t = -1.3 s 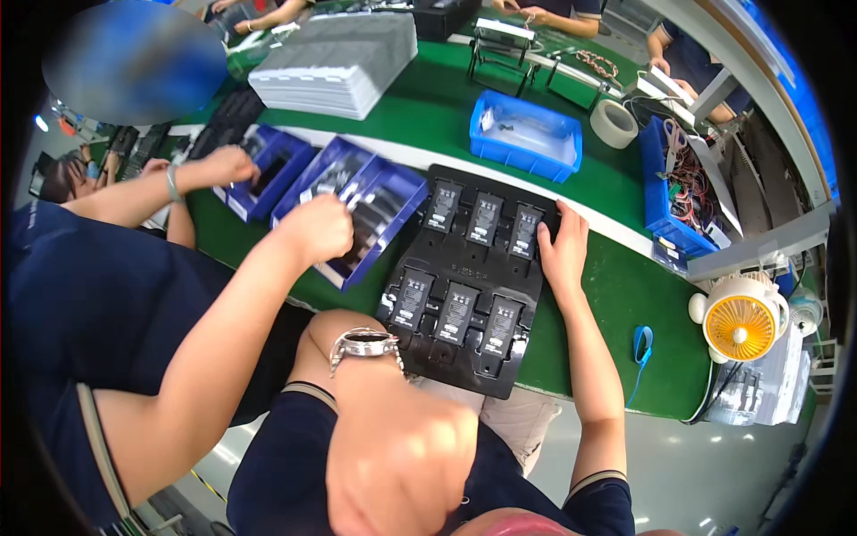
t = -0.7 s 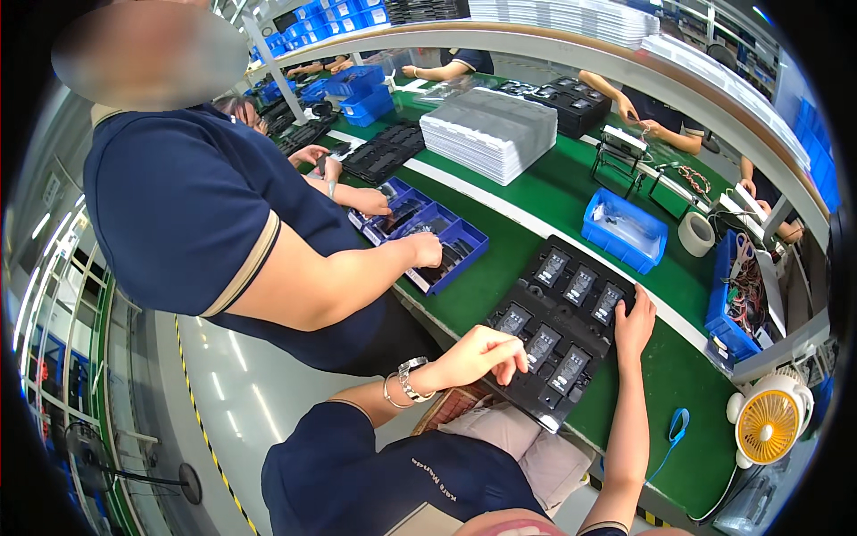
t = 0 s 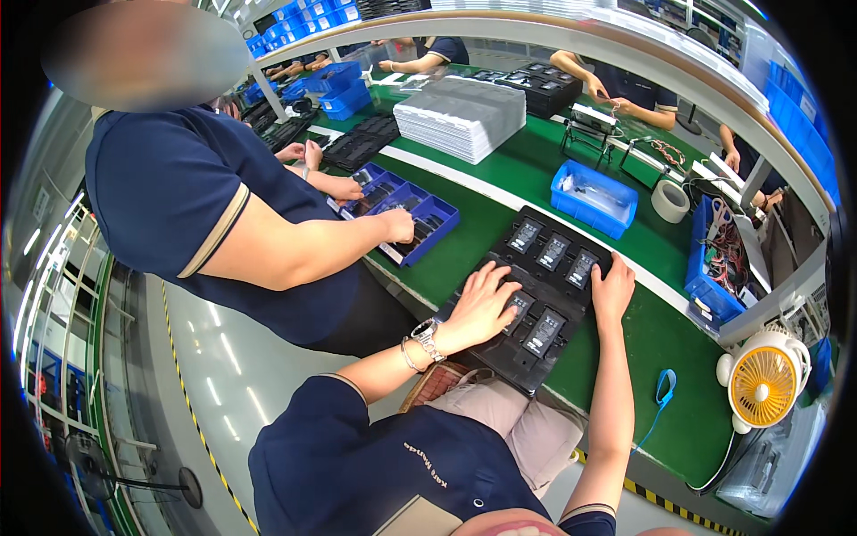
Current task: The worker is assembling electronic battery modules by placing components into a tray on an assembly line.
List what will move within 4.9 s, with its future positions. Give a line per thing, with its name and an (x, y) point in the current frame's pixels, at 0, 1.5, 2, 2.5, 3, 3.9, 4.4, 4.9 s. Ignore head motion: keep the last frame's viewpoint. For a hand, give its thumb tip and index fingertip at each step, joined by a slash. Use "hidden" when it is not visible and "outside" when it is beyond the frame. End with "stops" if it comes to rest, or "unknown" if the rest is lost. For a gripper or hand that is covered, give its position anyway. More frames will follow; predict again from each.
blue anti-static wrist strap with coiled cord: (666, 387) (666, 387) (666, 387) (666, 387) (662, 384) (655, 379) (657, 360) (646, 325)
left hand: (512, 309)/(517, 286) (523, 317)/(531, 289) (539, 336)/(553, 309) (539, 331)/(551, 305) (541, 331)/(552, 305) (539, 328)/(550, 305) (583, 382)/(606, 367) (618, 311)/(633, 292)
right hand: (596, 269)/(616, 255) (612, 274)/(627, 259) (610, 271)/(624, 255) (610, 268)/(626, 256) (670, 367)/(687, 361) (649, 385)/(659, 382) (639, 377)/(658, 362) (615, 295)/(618, 294)

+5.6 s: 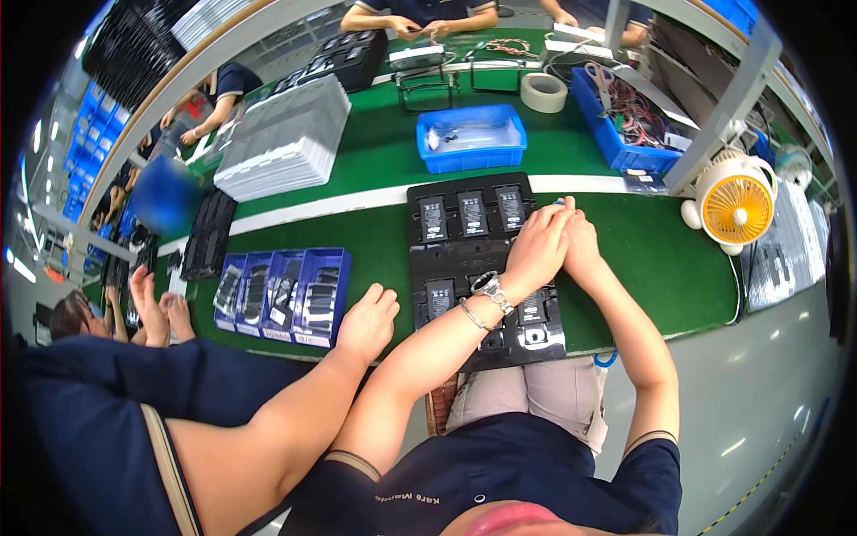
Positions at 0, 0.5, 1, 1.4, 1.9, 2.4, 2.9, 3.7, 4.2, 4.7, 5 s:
blue anti-static wrist strap with coiled cord: (561, 204) (562, 213) (563, 223) (571, 238) (578, 228) (569, 224) (602, 236) (592, 208) (586, 231) (566, 216) (549, 220)
left hand: (562, 237)/(568, 212) (571, 236)/(569, 208) (562, 224)/(565, 204) (564, 222)/(567, 209) (579, 229)/(583, 218) (575, 221)/(568, 190) (590, 241)/(585, 202) (580, 205)/(579, 175) (578, 226)/(572, 207) (577, 214)/(584, 208) (559, 205)/(561, 201)
right hand: (550, 229)/(559, 214) (565, 233)/(560, 211) (572, 237)/(563, 224) (593, 250)/(569, 226) (599, 236)/(580, 212) (591, 266)/(577, 277) (633, 227)/(618, 230) (593, 245)/(589, 262) (597, 232)/(590, 253) (570, 229)/(571, 246) (566, 222)/(564, 241)

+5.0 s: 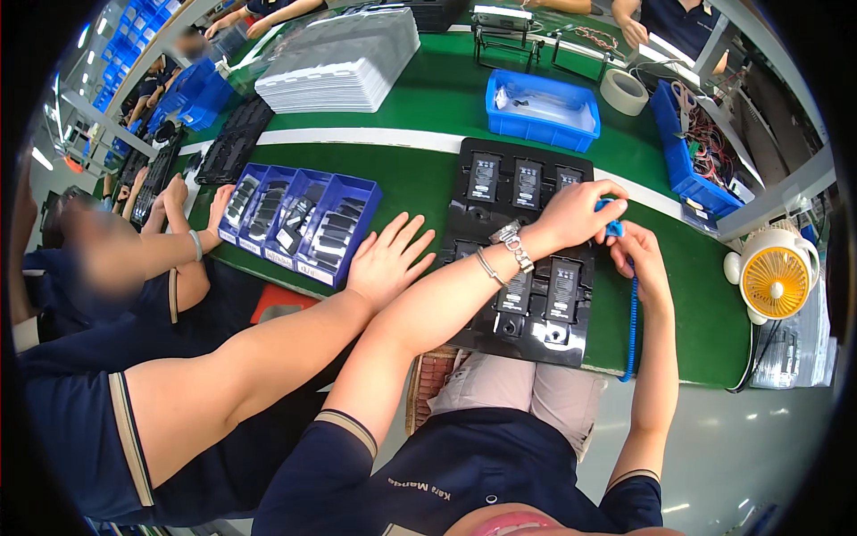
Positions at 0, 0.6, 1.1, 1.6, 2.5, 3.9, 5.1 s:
blue anti-static wrist strap with coiled cord: (609, 217) (599, 165) (631, 233) (626, 218) (617, 202) (613, 201) (624, 205)
left hand: (622, 205)/(623, 203) (606, 179)/(608, 154) (634, 241)/(638, 225) (630, 224)/(632, 207) (593, 174)/(596, 154) (605, 202)/(605, 176) (613, 217)/(611, 214)
right hand: (623, 226)/(614, 244) (618, 233)/(606, 237) (635, 229)/(624, 219) (650, 226)/(643, 240) (664, 231)/(655, 247) (612, 230)/(603, 241) (621, 227)/(613, 241)

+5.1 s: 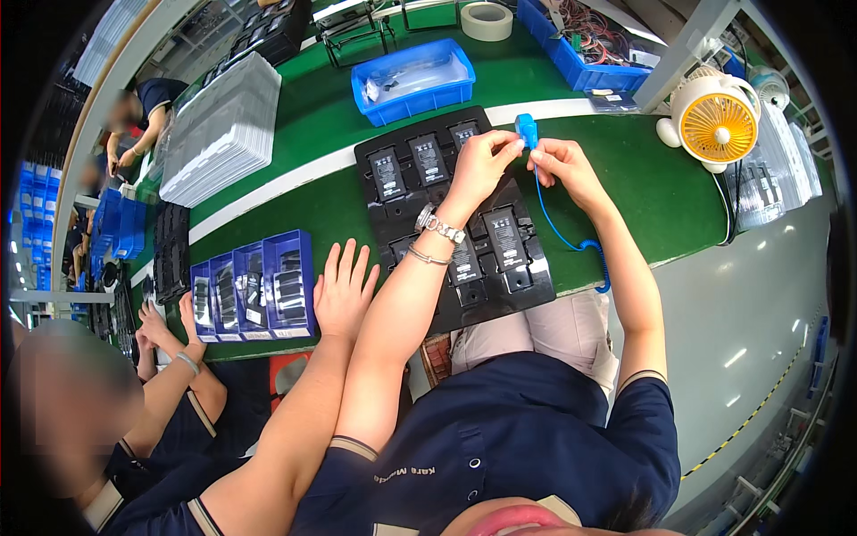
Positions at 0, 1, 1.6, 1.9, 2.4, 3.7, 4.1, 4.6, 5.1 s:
blue anti-static wrist strap with coiled cord: (526, 131) (526, 129) (524, 127) (524, 133) (525, 129) (508, 133) (523, 174) (523, 141) (514, 122)
left hand: (521, 147)/(520, 144) (528, 148)/(520, 146) (532, 146)/(520, 142) (531, 148)/(522, 146) (526, 147)/(516, 148) (499, 124)/(518, 137) (520, 134)/(547, 183) (536, 152)/(530, 150) (505, 115)/(537, 126)
right hand: (532, 154)/(532, 170) (534, 152)/(538, 169) (536, 153)/(535, 166) (542, 147)/(538, 161) (532, 154)/(533, 163) (554, 166)/(536, 172) (559, 151)/(548, 155) (557, 156)/(550, 162) (540, 173)/(527, 178)

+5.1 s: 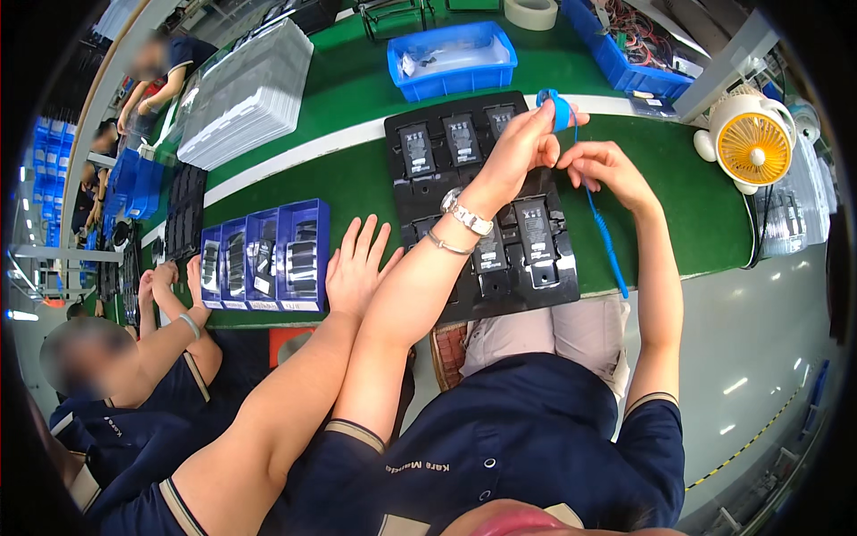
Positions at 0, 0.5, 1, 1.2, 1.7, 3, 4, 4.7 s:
blue anti-static wrist strap with coiled cord: (554, 110) (564, 147) (555, 122) (537, 108) (563, 114) (573, 129) (586, 135) (570, 117)
left hand: (547, 100)/(578, 116) (577, 173)/(560, 158) (570, 132)/(564, 132) (548, 114)/(544, 112) (573, 143)/(561, 96) (595, 155)/(587, 127) (592, 142)/(596, 159) (589, 138)/(581, 121)
right hand: (575, 166)/(561, 170) (594, 135)/(577, 122) (605, 141)/(581, 124) (607, 131)/(590, 132) (579, 165)/(567, 174) (595, 149)/(589, 167) (598, 145)/(592, 161) (590, 153)/(587, 175)

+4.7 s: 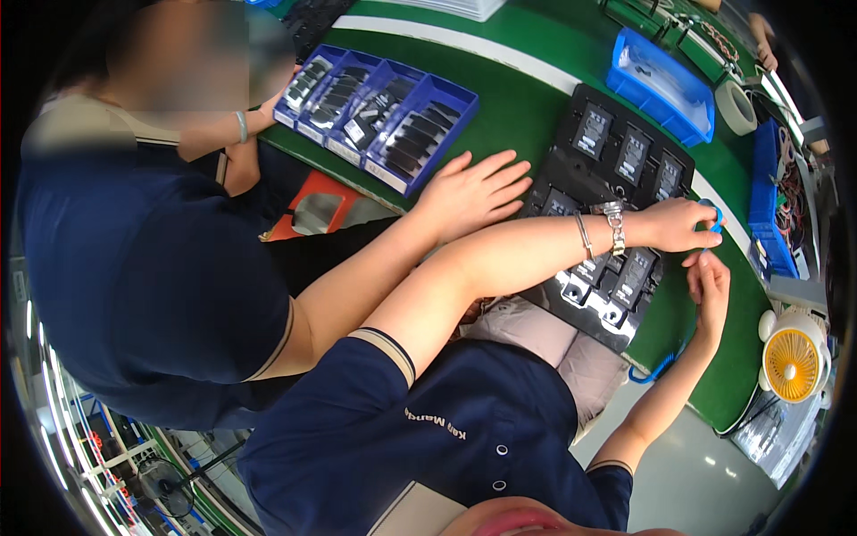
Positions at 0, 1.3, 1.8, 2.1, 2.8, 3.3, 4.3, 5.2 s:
blue anti-static wrist strap with coiled cord: (712, 217) (715, 225) (711, 229) (707, 221) (704, 220) (707, 225) (721, 239) (713, 241)
left hand: (715, 247)/(716, 227) (713, 246)/(714, 228) (710, 239)/(701, 236) (708, 245)/(702, 232) (705, 243)/(693, 236) (703, 245)/(693, 238) stops
right hand: (704, 254)/(686, 266) (718, 251)/(704, 260) (711, 255)/(695, 259) (705, 250)/(692, 257) (702, 251)/(691, 255) (701, 250)/(690, 255) (719, 264)/(705, 269) (707, 264)/(696, 280)

